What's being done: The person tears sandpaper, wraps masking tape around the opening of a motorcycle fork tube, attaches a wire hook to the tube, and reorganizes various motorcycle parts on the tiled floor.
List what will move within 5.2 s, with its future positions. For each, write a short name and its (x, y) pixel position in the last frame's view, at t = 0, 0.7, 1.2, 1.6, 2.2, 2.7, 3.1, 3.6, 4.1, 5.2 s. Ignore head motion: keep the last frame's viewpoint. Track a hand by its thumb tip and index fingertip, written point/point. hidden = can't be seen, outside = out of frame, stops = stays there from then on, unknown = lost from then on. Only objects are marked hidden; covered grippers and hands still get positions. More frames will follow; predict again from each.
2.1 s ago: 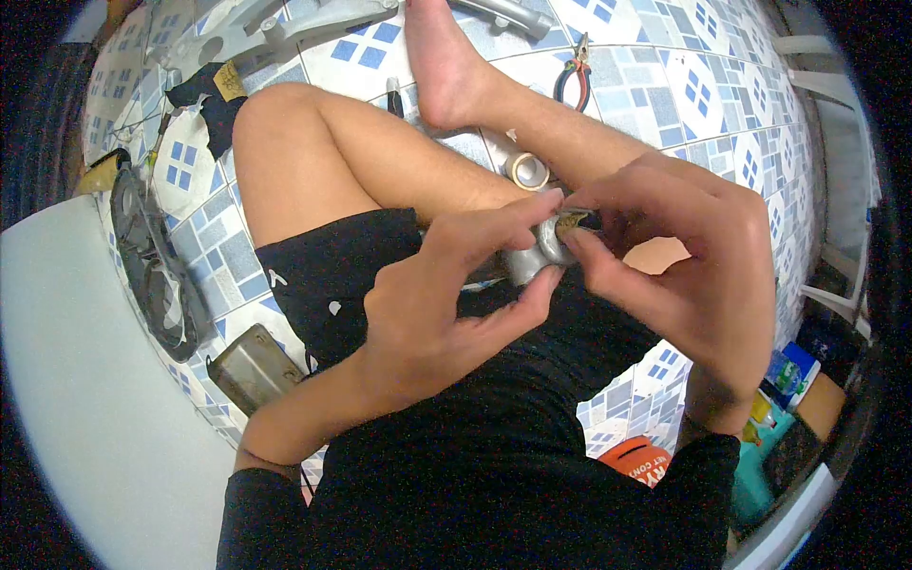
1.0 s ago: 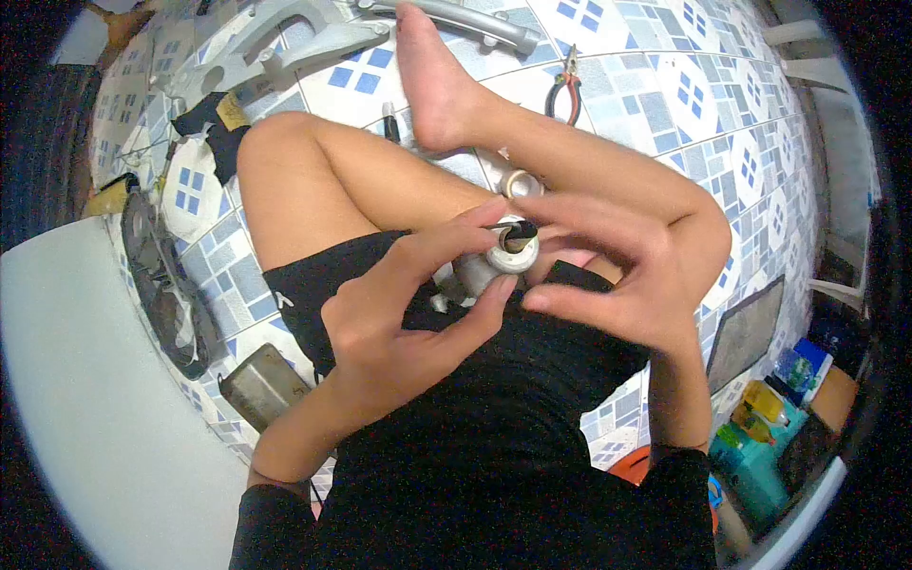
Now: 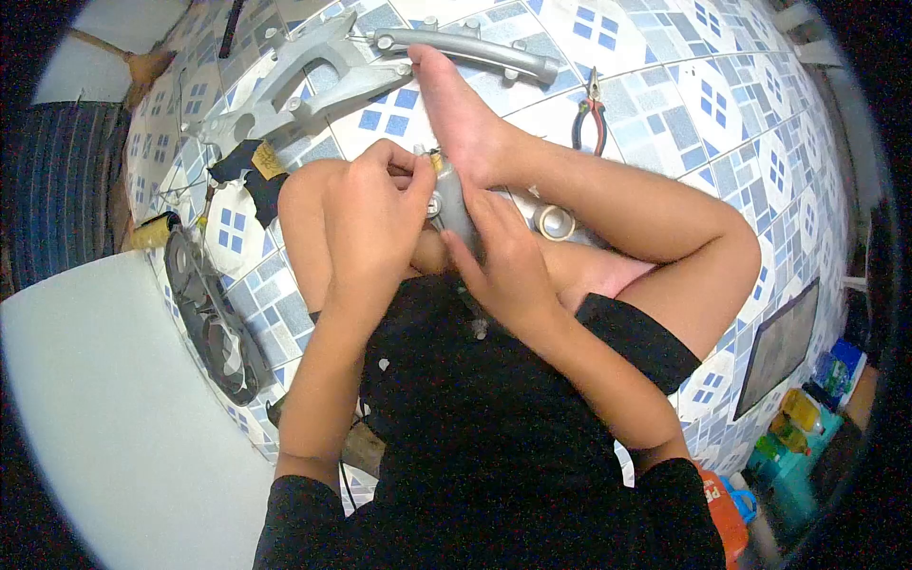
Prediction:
silver motorcycle fork tube: (456, 221) (463, 236) (444, 246) stops
roll of masking tape: (554, 222) (546, 216) (552, 218) (551, 265) (543, 280) (550, 282) (555, 259) (513, 285) (528, 272) (544, 313)
strip of masking tape: hidden hidden hidden hidden hidden hidden hidden hidden (456, 276) (476, 348)
left hand: (435, 152)/(411, 168) (431, 152)/(408, 166) (388, 178)/(376, 163) (528, 321)/(528, 255) (497, 306)/(488, 289) (476, 291)/(478, 294) (477, 298)/(443, 246) (474, 278)/(470, 269) (416, 256)/(417, 247) (492, 331)/(491, 324)
right hand: (450, 238)/(468, 172) (537, 218)/(559, 229) (556, 226)/(557, 231) (562, 305)/(567, 273) (527, 340)/(541, 294) (531, 297)/(545, 274) (547, 248)/(540, 261) (507, 318)/(517, 302) (495, 307)/(525, 306) (507, 359)/(534, 332)

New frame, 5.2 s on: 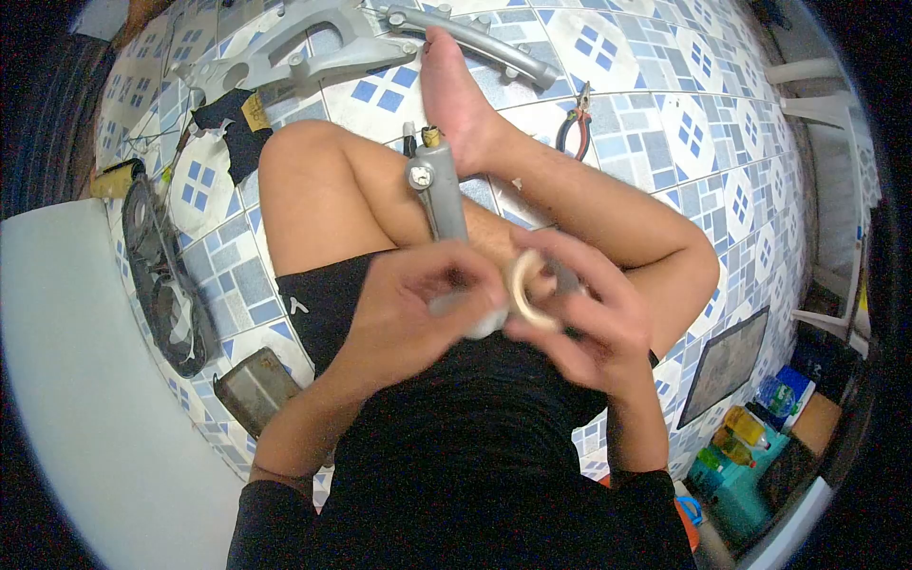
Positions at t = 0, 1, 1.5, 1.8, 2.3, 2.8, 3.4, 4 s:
silver motorcycle fork tube: (447, 217) (447, 217) (447, 217) (447, 217) (450, 194) (458, 197) (452, 198) (442, 203)
roll of masking tape: (533, 291) (521, 214) stops
strip of masking tape: (477, 313) (465, 283) (501, 244) (500, 240) (454, 245) (441, 234) (458, 245) (458, 116)
wire hook with rolled sandpaper: (432, 137) (432, 137) (432, 133) (439, 130) (437, 122) (447, 120) (433, 109) (435, 107)
left hand: (495, 297)/(492, 291) (427, 236)/(423, 222) (433, 140)/(415, 139) (441, 133)/(420, 138) (444, 119)/(420, 127) (450, 118)/(430, 122) (421, 102)/(404, 113) (423, 102)/(424, 99)
right hand: (508, 326)/(537, 300) (472, 282)/(474, 277) (509, 238)/(515, 234) (510, 231)/(517, 227) (462, 240)/(468, 228) (463, 243)/(468, 231) (465, 239)/(471, 228) (468, 110)/(471, 103)

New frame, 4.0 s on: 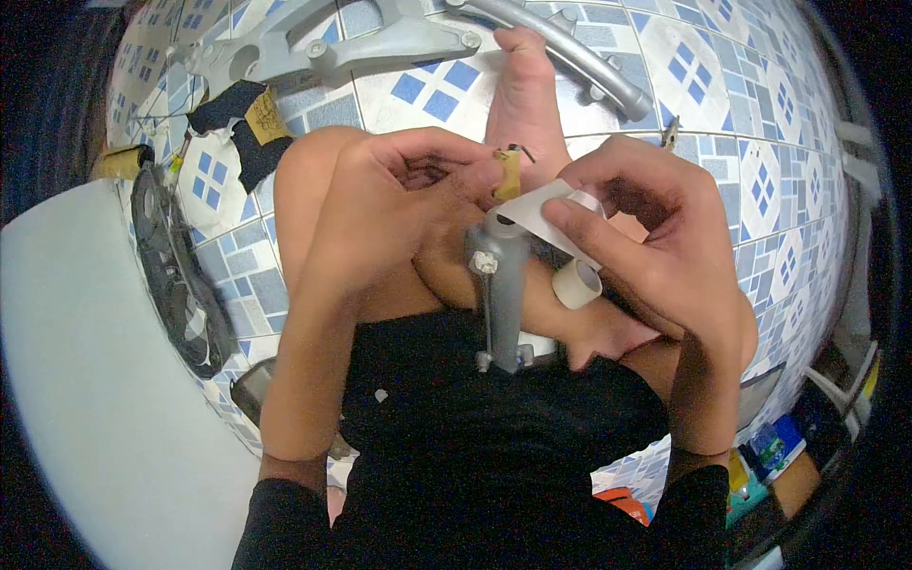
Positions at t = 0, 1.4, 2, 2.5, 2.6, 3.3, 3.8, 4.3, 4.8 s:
strip of masking tape: (544, 214) (536, 279) (536, 287) (553, 222) (553, 215) (542, 206) (561, 203) (557, 201) (551, 197)
wire hook with rolled sandpaper: (509, 171) (516, 181) (516, 184) (508, 192) (504, 194) hidden hidden (513, 195) (512, 181)
left hand: (497, 177)/(496, 163) (502, 192)/(502, 188) (519, 196)/(516, 151) (501, 203)/(510, 169) (502, 206)/(511, 172) (491, 201)/(506, 172) (509, 206)/(520, 180) (497, 205)/(513, 172) (503, 218)/(487, 152)
right hand: (562, 212)/(566, 194) (535, 289)/(539, 261) (532, 297)/(537, 274) (545, 238)/(549, 221) (534, 229)/(545, 215) (514, 225)/(527, 203) (535, 222)/(552, 198) (525, 215)/(537, 197) (524, 217)/(532, 188)

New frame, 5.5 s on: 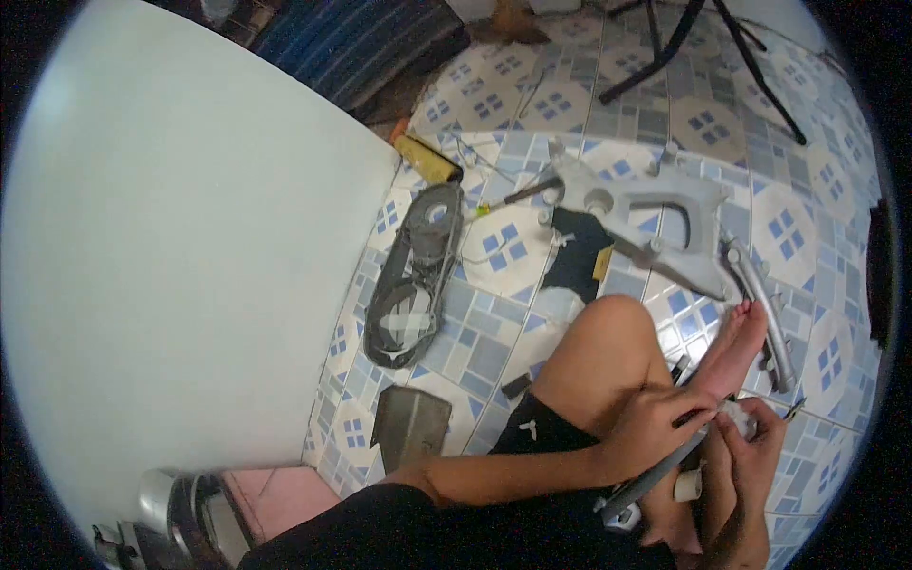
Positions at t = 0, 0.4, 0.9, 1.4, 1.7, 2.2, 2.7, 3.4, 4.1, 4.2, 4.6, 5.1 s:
left hand: (704, 419)/(709, 405) (710, 440)/(714, 418) (721, 427)/(721, 404) (718, 418)/(717, 402) (720, 415)/(719, 402) (723, 408)/(721, 404) (720, 406)/(720, 402) (723, 408)/(722, 400) (717, 409)/(719, 387) (717, 411)/(720, 392) (724, 416)/(722, 402) (728, 426)/(724, 409)
right hand: (724, 421)/(736, 414) (730, 427)/(732, 417) (733, 436)/(737, 424) (732, 424)/(737, 409) (733, 421)/(737, 411) (741, 415)/(749, 400) (735, 419)/(749, 404) (737, 422)/(747, 404) (735, 416)/(740, 409) (735, 420)/(741, 412) (738, 433)/(743, 422) (730, 426)/(740, 414)

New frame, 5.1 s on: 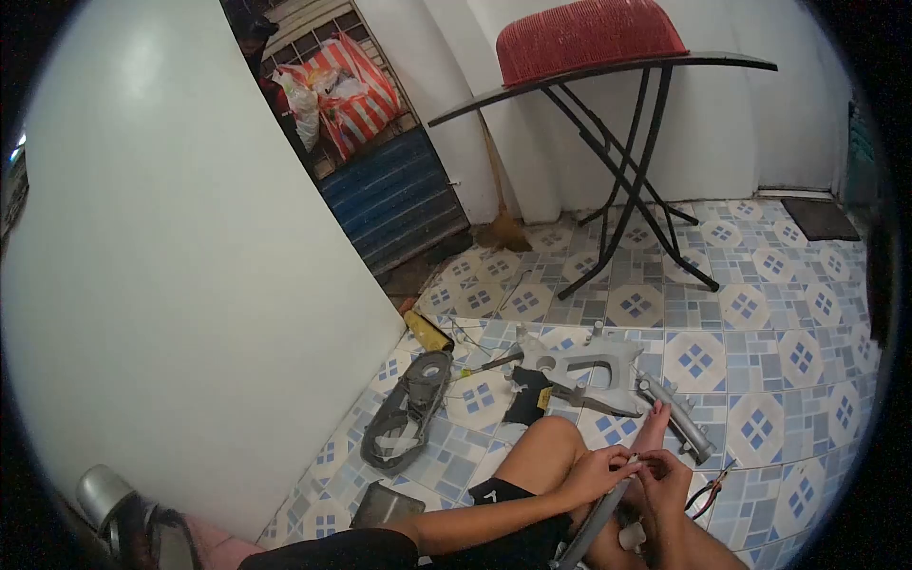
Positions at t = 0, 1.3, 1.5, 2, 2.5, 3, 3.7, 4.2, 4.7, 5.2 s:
silver motorcycle fork tube: (593, 527) (593, 527) (593, 527) (593, 527) (593, 527) (593, 527) (593, 527) (605, 521) (612, 524) (604, 526)
left hand: (635, 464)/(632, 459) (631, 467)/(628, 457) (628, 465)/(626, 457) (629, 462)/(626, 463) (630, 447)/(630, 449) (626, 448)/(625, 451) (612, 470)/(615, 464) (606, 489)/(613, 466) (607, 499)/(612, 460) (614, 499)/(619, 469)
right hand: (639, 467)/(645, 459) (632, 479)/(640, 472) (632, 476)/(641, 476) (633, 477)/(640, 467) (630, 463)/(642, 451) (626, 469)/(638, 447) (623, 468)/(628, 454) (629, 473)/(628, 464) (628, 475)/(626, 472) (626, 480)/(627, 472)

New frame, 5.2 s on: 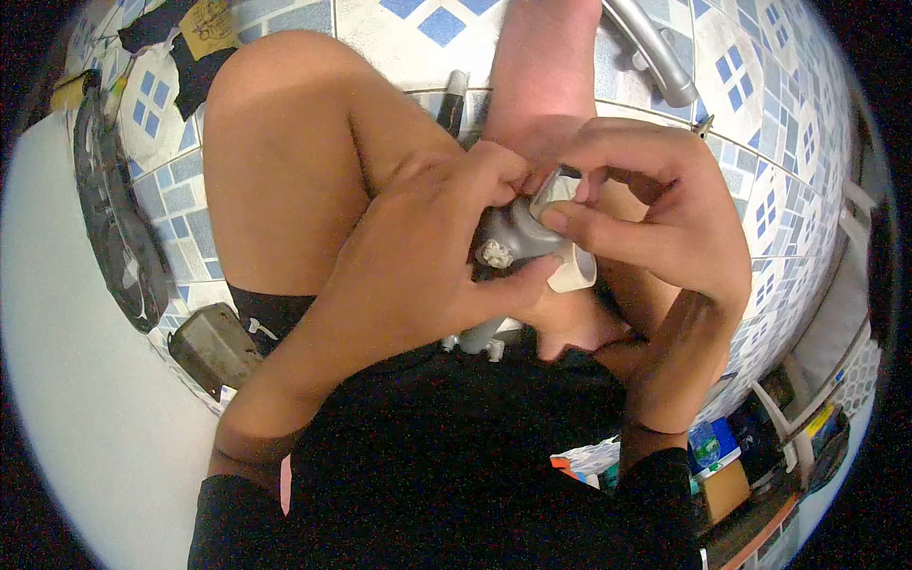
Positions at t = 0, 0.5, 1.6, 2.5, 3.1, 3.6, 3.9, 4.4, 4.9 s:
silver motorcycle fork tube: (507, 254) (512, 249) (498, 259) (494, 260) (512, 259) (511, 259) (512, 256) (521, 259) (534, 267)
strip of masking tape: (557, 192) (550, 196) (530, 198) (528, 192) (539, 203) (536, 213) (532, 215) (526, 200) hidden
wire hook with rolled sandpaper: (564, 180) (561, 183) (537, 188) (532, 187) (547, 197) (538, 212) (537, 213) hidden hidden
left hand: (533, 270)/(522, 171) (529, 261)/(529, 132) (534, 272)/(525, 170) (532, 286)/(527, 182) (536, 277)/(520, 180) (533, 280)/(526, 188) (538, 276)/(520, 123) (539, 273)/(528, 134) (555, 268)/(514, 146)
right hand: (563, 223)/(554, 183) (576, 207)/(553, 177) (564, 207)/(554, 170) (570, 201)/(541, 150) (586, 195)/(556, 173) (580, 204)/(556, 195) (579, 205)/(553, 191) (581, 222)/(562, 184) (566, 226)/(551, 182)

